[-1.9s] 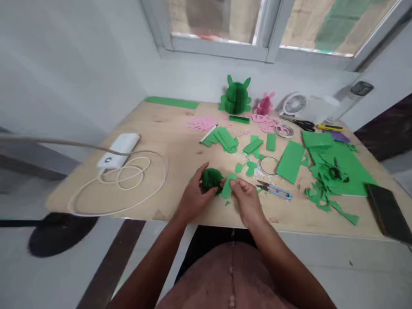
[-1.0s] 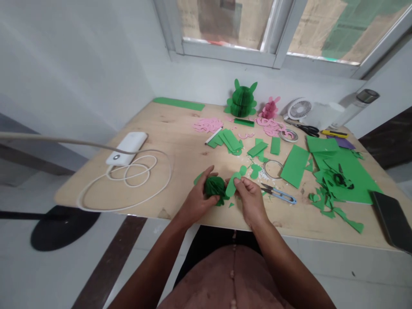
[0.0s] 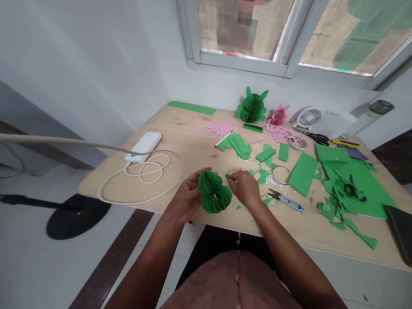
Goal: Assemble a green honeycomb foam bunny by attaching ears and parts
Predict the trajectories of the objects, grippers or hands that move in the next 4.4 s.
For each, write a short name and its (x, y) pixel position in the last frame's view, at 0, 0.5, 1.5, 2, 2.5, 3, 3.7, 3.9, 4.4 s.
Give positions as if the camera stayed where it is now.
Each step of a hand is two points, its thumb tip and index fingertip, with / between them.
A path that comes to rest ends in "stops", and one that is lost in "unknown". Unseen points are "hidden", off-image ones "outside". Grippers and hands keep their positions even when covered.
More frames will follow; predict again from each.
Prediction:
green honeycomb bunny body: (214, 191) (216, 192) (220, 192) (222, 196) (230, 201) (228, 192) (222, 196) stops
left hand: (209, 185)/(210, 169) (210, 185)/(210, 171) (217, 185)/(219, 172) (218, 185)/(223, 180) (226, 189)/(228, 180) (221, 184)/(219, 174) (227, 209)/(217, 181) (226, 207)/(217, 182) (223, 206)/(219, 184)
right hand: (228, 180)/(229, 186) (230, 186)/(224, 174) (231, 196)/(230, 179) (234, 195)/(234, 182) (231, 195)/(234, 184) (246, 185)/(239, 181) (234, 196)/(236, 181) (237, 196)/(238, 182) (230, 203)/(227, 186)

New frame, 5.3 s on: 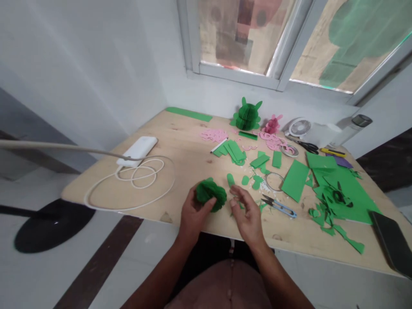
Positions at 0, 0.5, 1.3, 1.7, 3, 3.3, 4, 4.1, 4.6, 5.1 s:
green honeycomb bunny body: (210, 195) (209, 190) (213, 188) (212, 196) (212, 204) (212, 204) (211, 204) (211, 205) (212, 202) (218, 200)
green oblong foam ear: (231, 181) (231, 181) (231, 181) (231, 181) (229, 178) (232, 177) (233, 179) (232, 180) (237, 174) (239, 183)
left hand: (215, 198)/(206, 184) (198, 187)/(205, 184) (203, 188)/(209, 183) (208, 192)/(210, 185) (221, 213)/(211, 186) (221, 214)/(211, 187) (218, 214)/(209, 188) (218, 213)/(210, 188) (218, 207)/(210, 183) (223, 207)/(215, 181)
right hand: (232, 202)/(232, 187) (247, 201)/(244, 194) (237, 206)/(232, 198) (233, 213)/(234, 195) (228, 180)/(233, 177) (230, 180)/(231, 177) (236, 180)/(234, 178) (236, 181)/(234, 180) (238, 177)/(236, 172) (237, 183)/(240, 183)

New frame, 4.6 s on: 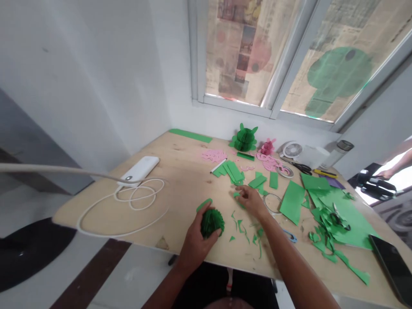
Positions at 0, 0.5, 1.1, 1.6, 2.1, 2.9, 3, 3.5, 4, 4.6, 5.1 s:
green honeycomb bunny body: (212, 223) (218, 221) (219, 221) (219, 222) (219, 221) (220, 222) (220, 221) (221, 222) (223, 221) stops
green oblong foam ear: (237, 194) (240, 204) (233, 207) (229, 210) (230, 210) (235, 214) (236, 214) (237, 212) stops
left hand: (219, 229)/(211, 204) (223, 229)/(216, 202) (225, 230)/(219, 206) (226, 232)/(221, 207) (226, 231)/(220, 206) (227, 230)/(221, 206) (227, 230)/(221, 206) (225, 231)/(222, 205) (223, 228)/(222, 205) (225, 225)/(224, 208) (226, 225)/(226, 205)
right hand: (237, 197)/(236, 192) (238, 203)/(240, 203) (230, 205)/(232, 205) (227, 208)/(228, 208) (228, 209)/(228, 211) (231, 218)/(227, 213) (232, 218)/(228, 211) (233, 215)/(230, 217) (233, 215)/(230, 216) (235, 213)/(233, 215) (234, 211)/(232, 214)

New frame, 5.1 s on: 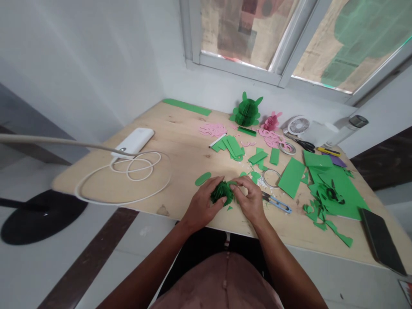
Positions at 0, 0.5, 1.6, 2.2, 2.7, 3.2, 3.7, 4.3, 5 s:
green honeycomb bunny body: (222, 193) (222, 193) (229, 191) (228, 192) (227, 193) (226, 193) (228, 192) stops
green oblong foam ear: (233, 184) (234, 183) (241, 181) (235, 183) (235, 184) (235, 184) (236, 183) stops
right hand: (232, 185)/(229, 187) (232, 186)/(229, 188) (241, 182)/(239, 184) (236, 184)/(232, 186) (236, 185)/(232, 186) (234, 187)/(231, 187) (237, 186)/(234, 183) (238, 185)/(238, 188) (237, 186)/(235, 189)

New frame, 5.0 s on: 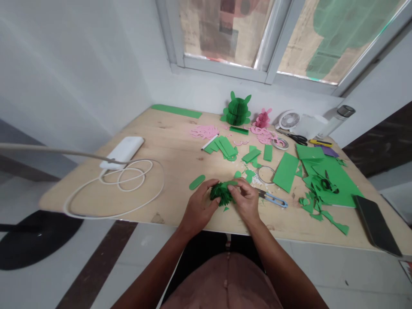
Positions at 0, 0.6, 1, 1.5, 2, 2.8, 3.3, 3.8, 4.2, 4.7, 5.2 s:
green honeycomb bunny body: (221, 194) (221, 194) (221, 194) (220, 194) (223, 185) (228, 188) stops
green oblong foam ear: (230, 184) (232, 185) (232, 185) (232, 185) (243, 179) (243, 194) (229, 198) (226, 198) (226, 199) (227, 204) (227, 205)
green oblong foam ear: (197, 182) (197, 182) (197, 182) (197, 182) (197, 182) (197, 181) (208, 189) (224, 199) (225, 200) (227, 205) (226, 206)
left hand: (217, 198)/(218, 183) (218, 198)/(219, 183) (219, 198)/(219, 183) (222, 201)/(221, 182) (225, 190)/(223, 173) (196, 184)/(195, 183) (210, 193)/(206, 196) (220, 201)/(225, 206) (223, 203)/(227, 206) (226, 207)/(226, 208) (226, 205)/(225, 212)
right hand: (230, 187)/(228, 189) (229, 188)/(226, 189) (228, 188)/(225, 189) (228, 187)/(226, 191) (240, 183)/(241, 185) (239, 197)/(240, 195) (225, 201)/(226, 204) (223, 205)/(223, 206) (223, 204)/(223, 207) (230, 199)/(228, 204) (230, 199)/(229, 205)

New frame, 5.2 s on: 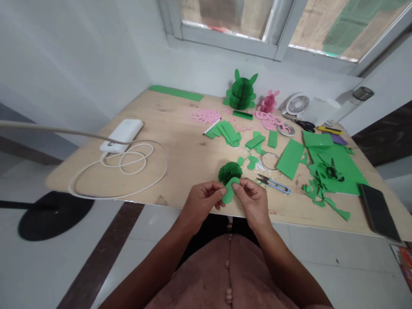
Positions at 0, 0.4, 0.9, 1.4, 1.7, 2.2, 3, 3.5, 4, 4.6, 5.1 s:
green oblong foam ear: (230, 190) (229, 190) (220, 181) (216, 170) (218, 166) (233, 167) (239, 169) stops
green oblong foam ear: (229, 191) (229, 190) (221, 181) (216, 169) (218, 165) (234, 166) (240, 169) (240, 169) stops
blue thread snips: (274, 184) (274, 184) (273, 183) (273, 183) (279, 181) (252, 186) (252, 183) stops
left hand: (229, 189)/(228, 196) (230, 189)/(228, 192) (219, 182)/(216, 183) (216, 170)/(214, 173) (218, 167)/(216, 168) (232, 168)/(230, 169) (238, 172)/(234, 172) stops
right hand: (233, 184)/(232, 190) (232, 185)/(232, 191) (272, 182)/(270, 180) (272, 185)/(273, 182) (276, 186)/(277, 179) (252, 181)/(244, 178) (245, 184)/(240, 174) stops

